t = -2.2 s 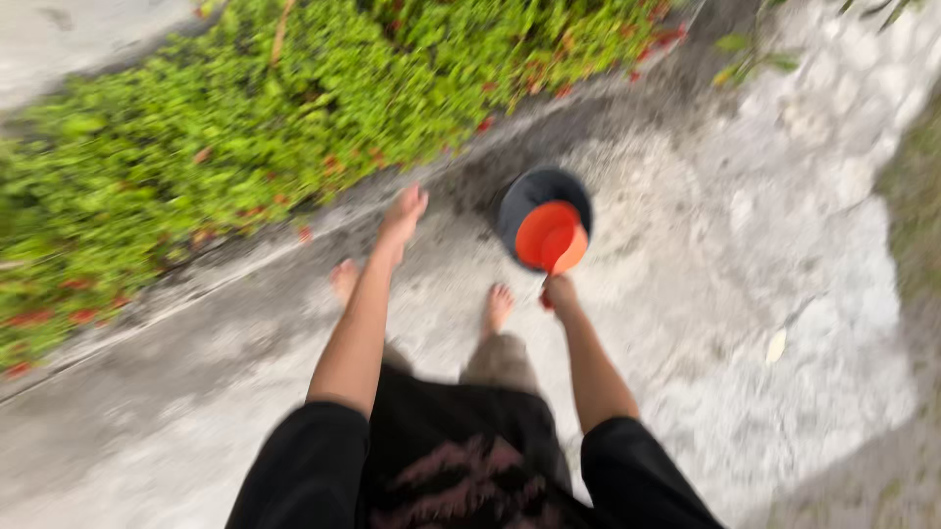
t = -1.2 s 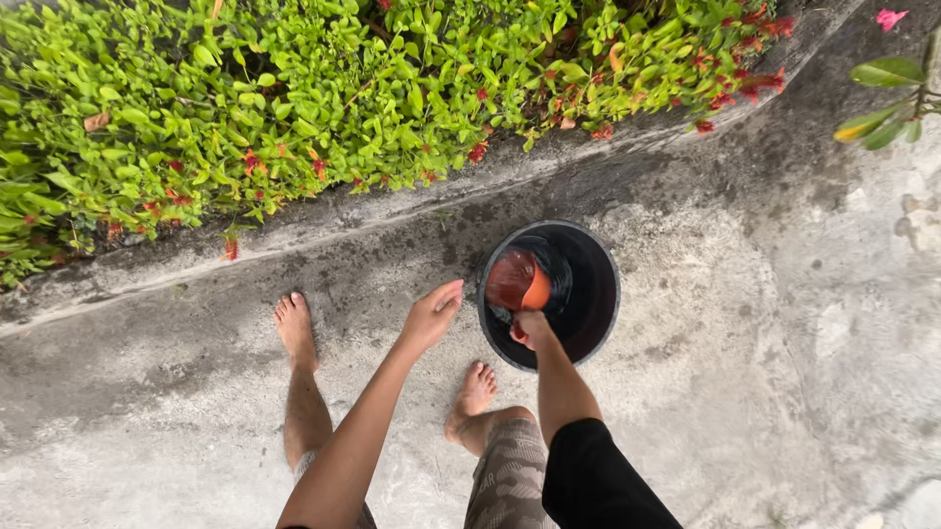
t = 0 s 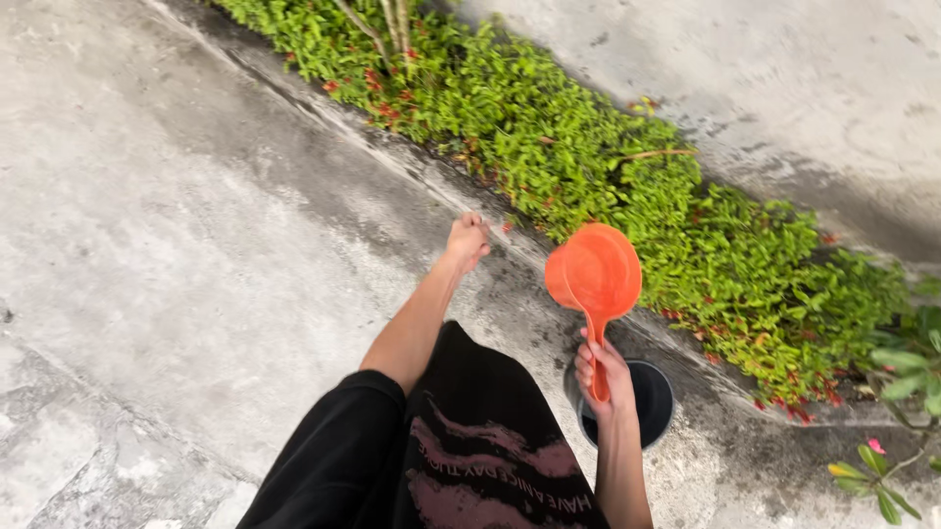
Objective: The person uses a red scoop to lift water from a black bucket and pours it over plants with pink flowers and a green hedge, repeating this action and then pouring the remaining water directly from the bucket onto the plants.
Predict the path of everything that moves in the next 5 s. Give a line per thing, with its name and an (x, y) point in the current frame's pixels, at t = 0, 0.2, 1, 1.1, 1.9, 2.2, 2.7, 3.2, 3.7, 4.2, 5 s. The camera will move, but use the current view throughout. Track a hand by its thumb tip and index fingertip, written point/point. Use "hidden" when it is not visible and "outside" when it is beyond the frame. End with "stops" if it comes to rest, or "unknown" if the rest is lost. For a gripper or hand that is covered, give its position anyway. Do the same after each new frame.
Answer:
red-orange plastic scoop: (595, 275) (548, 211) outside outside outside outside outside (571, 22) (626, 115) (686, 114) (838, 256)
left hand: (489, 221)/(480, 221) (450, 179)/(443, 184) outside outside outside outside outside (511, 38)/(513, 45) (561, 110)/(554, 109) (592, 124)/(603, 130) (732, 233)/(735, 231)
right hand: (598, 344)/(586, 332) (553, 280)/(542, 269) (518, 56)/(513, 55) (523, 26)/(517, 21) (559, 25)/(560, 24) outside (565, 11)/(575, 5) (555, 91)/(554, 89) (618, 188)/(616, 179) (656, 196)/(659, 185) (782, 300)/(800, 289)

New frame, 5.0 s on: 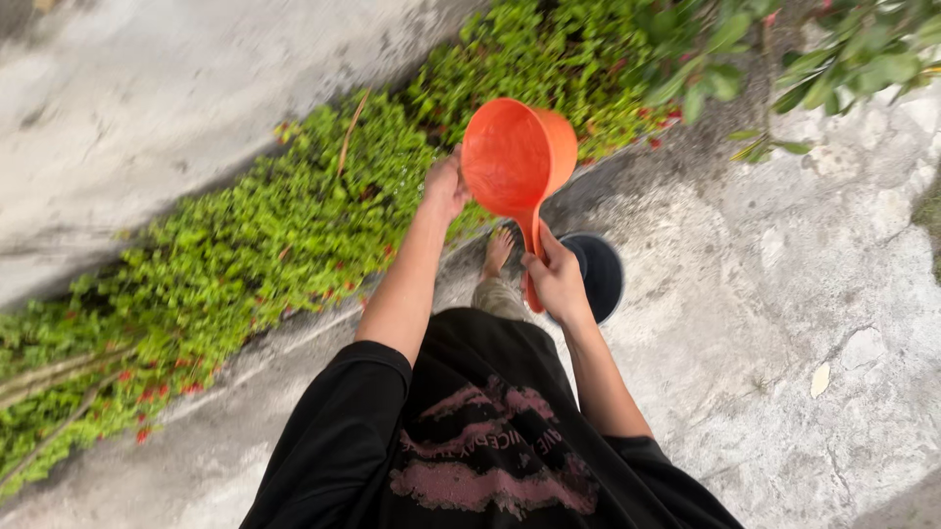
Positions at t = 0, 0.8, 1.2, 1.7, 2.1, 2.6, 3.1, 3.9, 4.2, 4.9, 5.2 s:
red-orange plastic scoop: (518, 160) outside outside (671, 51) (643, 207) (776, 121) (628, 314) (640, 264) (583, 286) (576, 275) (528, 304)
black bucket: (587, 276) (587, 276) (587, 276) (587, 276) (587, 276) (587, 276) (587, 276) (587, 276) (587, 276) (575, 274) (536, 314)
left hand: (461, 154)/(460, 153) (468, 52)/(463, 46) (423, 53)/(433, 67) (466, 46)/(463, 54) (554, 140)/(554, 148) (652, 7)/(643, 13) (572, 164)/(566, 175) (557, 252)/(543, 249) (540, 294)/(512, 284) (545, 309)/(532, 293) (520, 350)/(496, 339)
right hand: (527, 256)/(530, 217) (707, 107)/(707, 68) (576, 96)/(571, 59) (678, 159)/(661, 141) (638, 239)/(632, 242) (732, 228)/(725, 192) (617, 341)/(613, 336) (651, 311)/(639, 309) (591, 315)/(591, 298) (591, 306)/(592, 287) (556, 331)/(546, 314)

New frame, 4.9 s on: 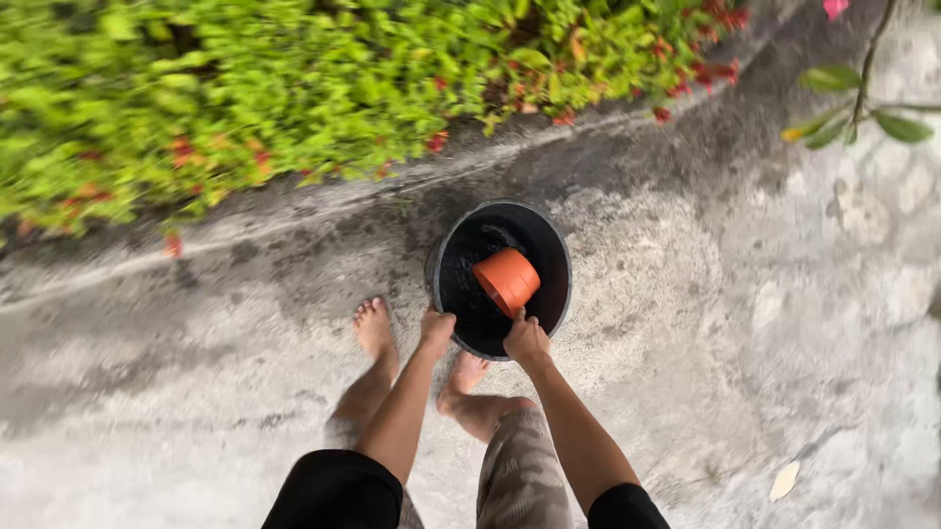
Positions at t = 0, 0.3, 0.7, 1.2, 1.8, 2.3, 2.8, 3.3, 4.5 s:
red-orange plastic scoop: (506, 282) (412, 308) (146, 387) outside outside outside outside outside outside
black bucket: (500, 279) (419, 309) (211, 389) outside outside outside outside outside outside
left hand: (451, 322)/(441, 295) (381, 377)/(352, 352) (225, 486)/(196, 475) outside outside outside outside outside outside
right hand: (516, 331)/(525, 305) (445, 358)/(439, 329) (265, 431)/(256, 399) outside outside outside outside outside outside

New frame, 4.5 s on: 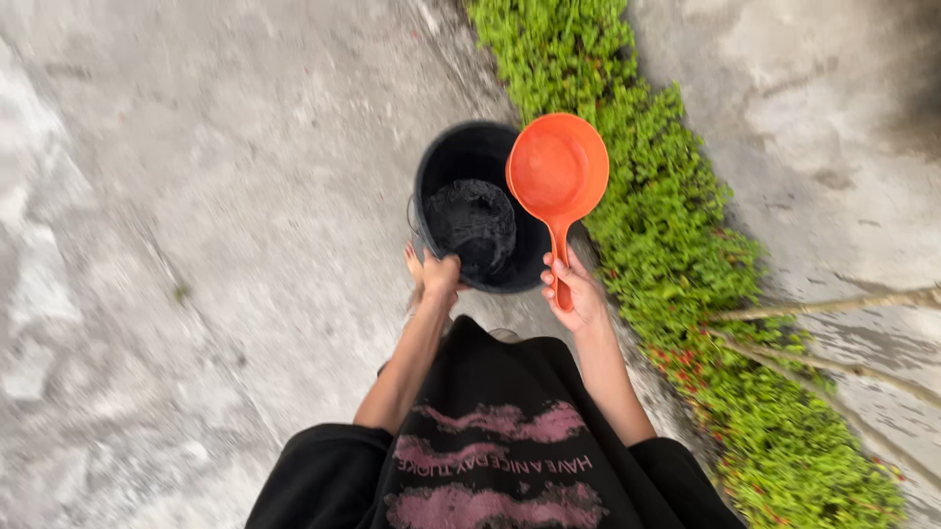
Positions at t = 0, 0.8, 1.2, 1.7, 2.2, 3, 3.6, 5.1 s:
red-orange plastic scoop: (557, 173) outside outside outside outside (665, 149) (737, 237) (556, 139)
black bucket: (490, 207) outside outside outside outside outside (589, 46) (600, 115)
left hand: (454, 255)/(435, 238) (352, 37)/(337, 25) outside outside outside outside (530, 38)/(527, 45) (541, 116)/(528, 91)
right hand: (559, 259)/(555, 239) (540, 26)/(549, 7) outside outside outside (606, 156)/(617, 152) (685, 239)/(695, 238) (562, 174)/(559, 178)

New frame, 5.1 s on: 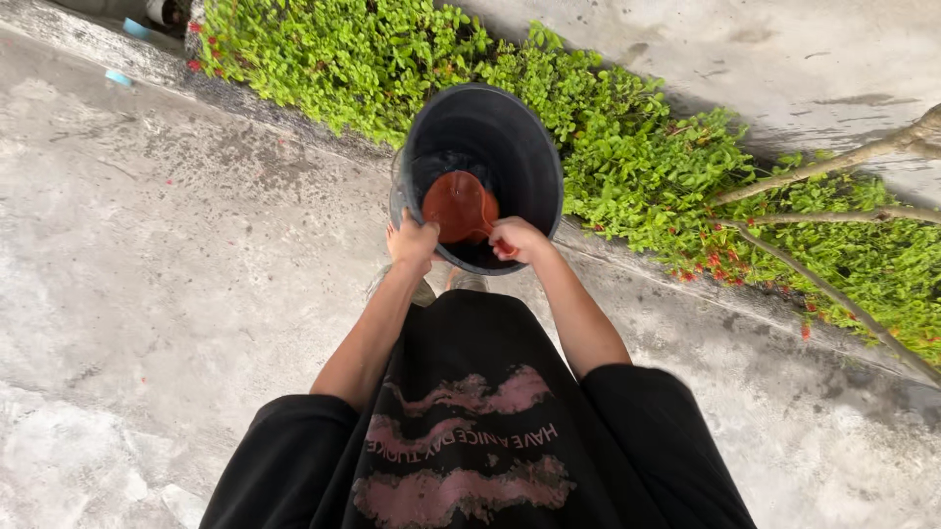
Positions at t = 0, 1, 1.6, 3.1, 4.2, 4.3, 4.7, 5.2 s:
red-orange plastic scoop: (460, 209) outside outside outside (437, 62) (471, 73) (538, 65) (550, 32)
black bucket: (479, 178) (252, 83) (98, 61) (52, 13) (159, 33) (176, 35) (246, 55) (283, 79)
left hand: (430, 227)/(403, 206) (233, 145)/(222, 125) (114, 137)/(124, 136) (35, 83)/(57, 86) (135, 99)/(147, 104) (156, 101)/(166, 106) (209, 122)/(221, 126) (240, 139)/(249, 134)
right hand: (488, 238)/(488, 237) (407, 73)/(412, 50) outside outside (410, 129)/(437, 116) (433, 133)/(449, 118) (501, 120)/(513, 103) (502, 89)/(525, 66)

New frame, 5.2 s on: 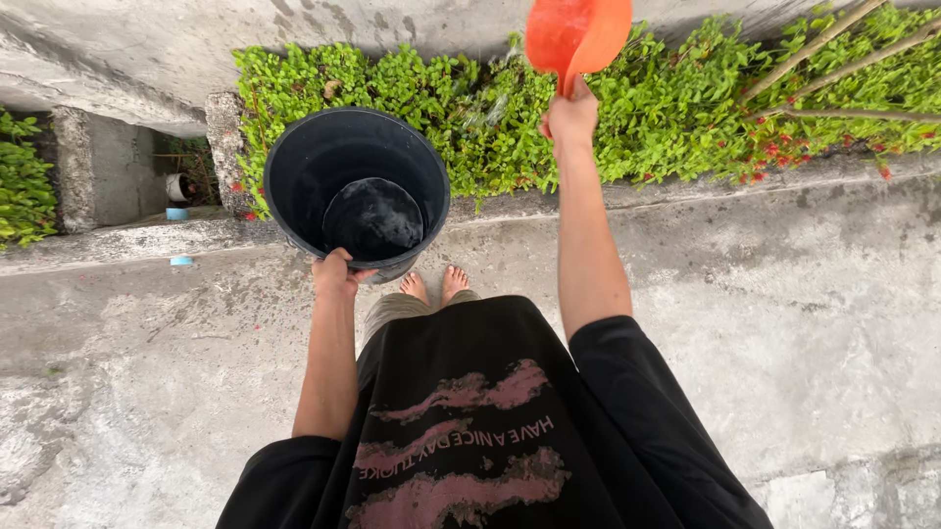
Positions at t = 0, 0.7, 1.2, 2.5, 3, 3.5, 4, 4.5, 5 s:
red-orange plastic scoop: (578, 32) (455, 58) (445, 217) (792, 110) (782, 45) outside (810, 52) (653, 244) (774, 278)
black bucket: (356, 190) (364, 201) (453, 208) (533, 185) (537, 180) (555, 205) (582, 223) (673, 241) (761, 265)
left hand: (347, 256)/(347, 249) (343, 257)/(319, 248) (409, 258)/(379, 236) (507, 235)/(489, 224) (522, 237)/(518, 235) (558, 271)/(539, 257) (571, 280)/(551, 265) (633, 292)/(616, 266) (718, 303)/(699, 280)
right hand: (555, 101)/(563, 71) (465, 182)/(478, 134) (469, 261)/(469, 247) (762, 176)/(764, 159) (747, 116)/(752, 100) (736, 60)/(750, 24) (766, 160)/(786, 126) (680, 285)/(673, 260) (816, 343)/(789, 314)

